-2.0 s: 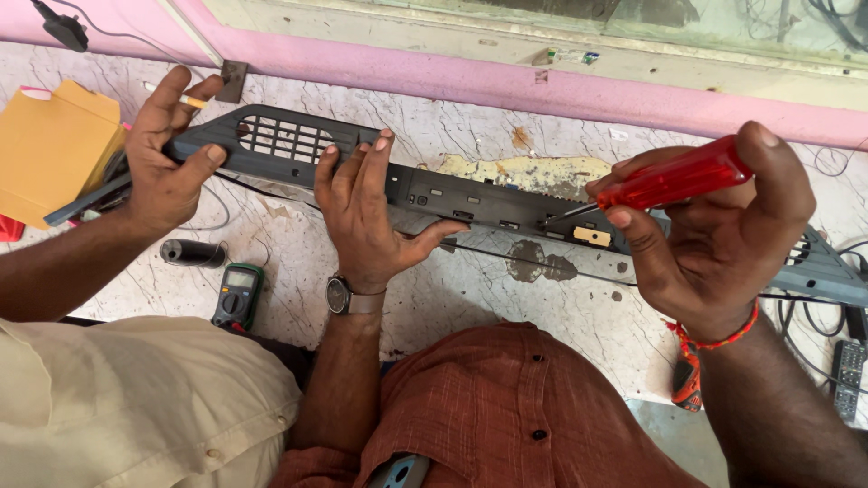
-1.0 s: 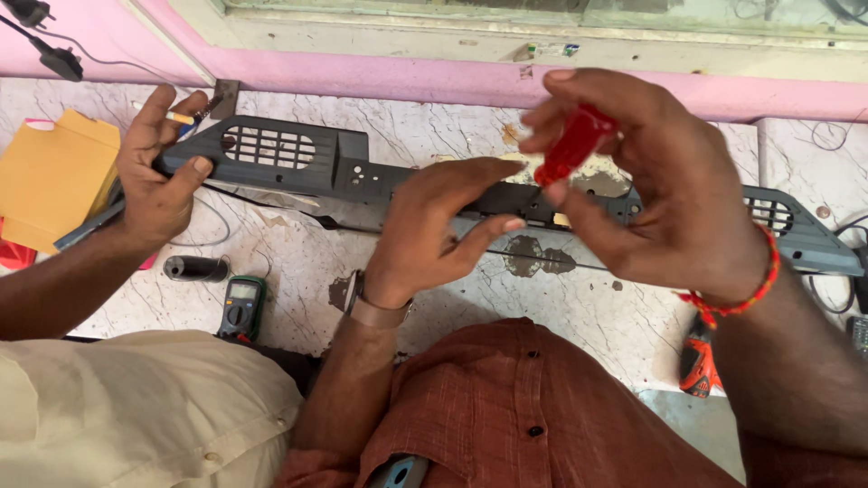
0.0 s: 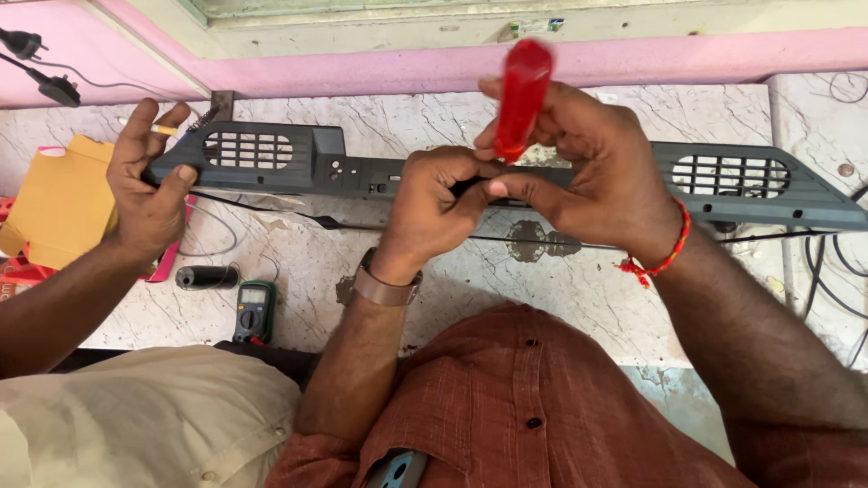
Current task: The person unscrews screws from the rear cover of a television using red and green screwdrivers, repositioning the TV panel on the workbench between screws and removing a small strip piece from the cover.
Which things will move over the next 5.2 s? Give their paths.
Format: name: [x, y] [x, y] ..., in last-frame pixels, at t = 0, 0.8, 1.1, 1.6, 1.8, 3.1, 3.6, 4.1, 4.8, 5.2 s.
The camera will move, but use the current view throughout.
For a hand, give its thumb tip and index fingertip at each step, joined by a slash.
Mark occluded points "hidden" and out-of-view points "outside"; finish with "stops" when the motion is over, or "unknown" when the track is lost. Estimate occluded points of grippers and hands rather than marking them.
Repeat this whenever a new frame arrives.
red-handled screwdriver: [519, 108] [548, 115] [564, 116] [577, 135] [587, 127] [578, 123] [600, 91] [614, 55] [451, 67] [410, 77]
television with dark grey rear cover: [505, 192] [497, 190] [493, 191] [491, 193] [491, 191] [487, 189] [490, 190] [485, 189] [440, 177] [428, 178]
left hand: [503, 184]/[502, 179] [509, 192]/[509, 177] [513, 194]/[506, 179] [485, 198]/[503, 165] [487, 197]/[508, 168] [513, 190]/[510, 177] [508, 207]/[506, 173] [453, 173]/[462, 172] [358, 138]/[358, 139] [363, 139]/[368, 135]
right hand: [500, 187]/[496, 92] [512, 175]/[514, 124] [517, 175]/[510, 136] [522, 180]/[507, 145] [527, 178]/[527, 109] [511, 179]/[515, 160] [542, 147]/[540, 130] [554, 121]/[600, 51] [432, 126]/outside [413, 134]/[433, 4]

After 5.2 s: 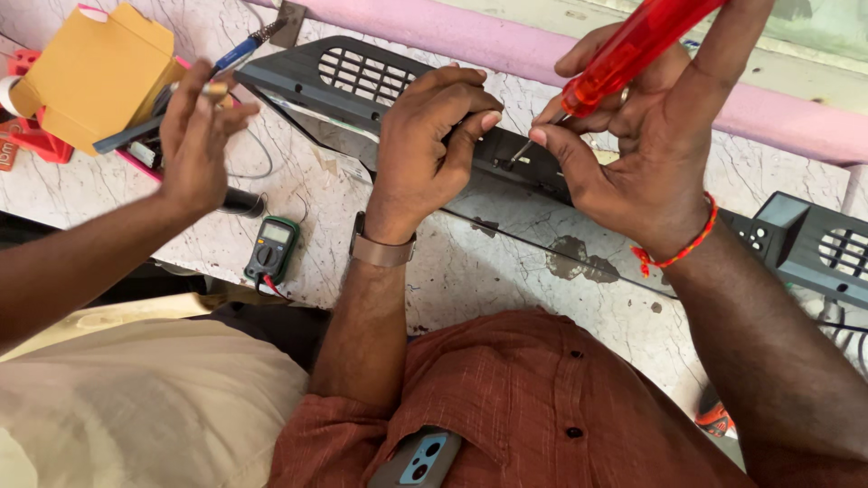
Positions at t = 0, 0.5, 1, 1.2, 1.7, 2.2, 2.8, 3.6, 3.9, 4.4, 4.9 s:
red-handled screwdriver: [610, 68] [601, 75] [581, 77] [577, 88] [567, 83] [562, 73] [592, 80] [580, 92] [579, 67] [598, 75] [555, 93]
television with dark grey rear cover: [542, 176] [542, 177] [552, 179] [551, 181] [555, 182] [552, 183] [544, 189] [536, 187] [536, 188] [539, 181] [534, 192]
left hand: [484, 113]/[494, 111] [491, 122]/[493, 121] [503, 139]/[507, 138] [503, 139]/[508, 138] [497, 145]/[503, 137] [500, 153]/[504, 141] [505, 152]/[504, 147] [494, 141]/[499, 138] [495, 142]/[500, 143] [503, 145]/[502, 144] [478, 157]/[493, 153]
right hand: [553, 127]/outside [546, 138]/outside [549, 137]/[632, 4] [537, 140]/[585, 29] [511, 129]/[574, 18] [522, 128]/[566, 33] [506, 146]/[520, 94] [506, 153]/[521, 132] [512, 149]/[528, 123] [530, 143]/[535, 121] [510, 156]/[517, 135]

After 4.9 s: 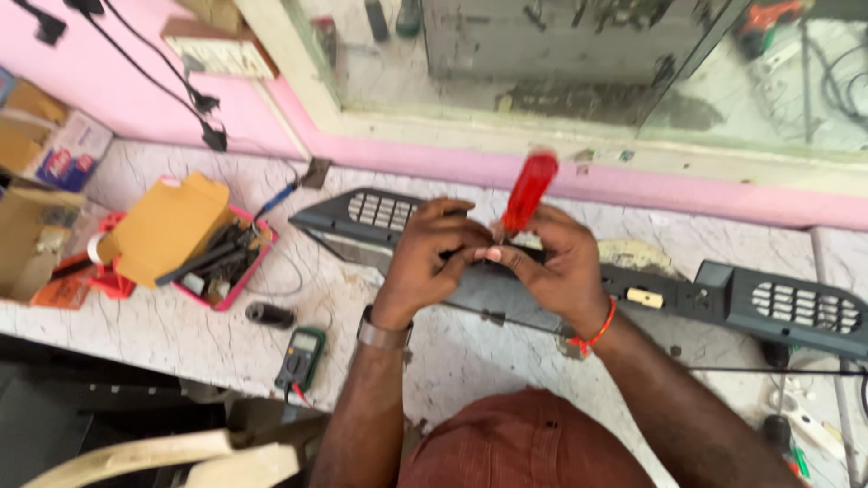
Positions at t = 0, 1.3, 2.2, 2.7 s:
red-handled screwdriver: [523, 201] [554, 190] [548, 205] [545, 214]
television with dark grey rear cover: [522, 274] [523, 273] [590, 321] [537, 282]
left hand: [475, 252]/[485, 247] [459, 242]/[461, 233] [244, 215]/[235, 222] [387, 270]/[353, 214]
right hand: [498, 248]/[501, 232] [564, 225]/[550, 243] [603, 295]/[590, 310] [558, 261]/[540, 267]

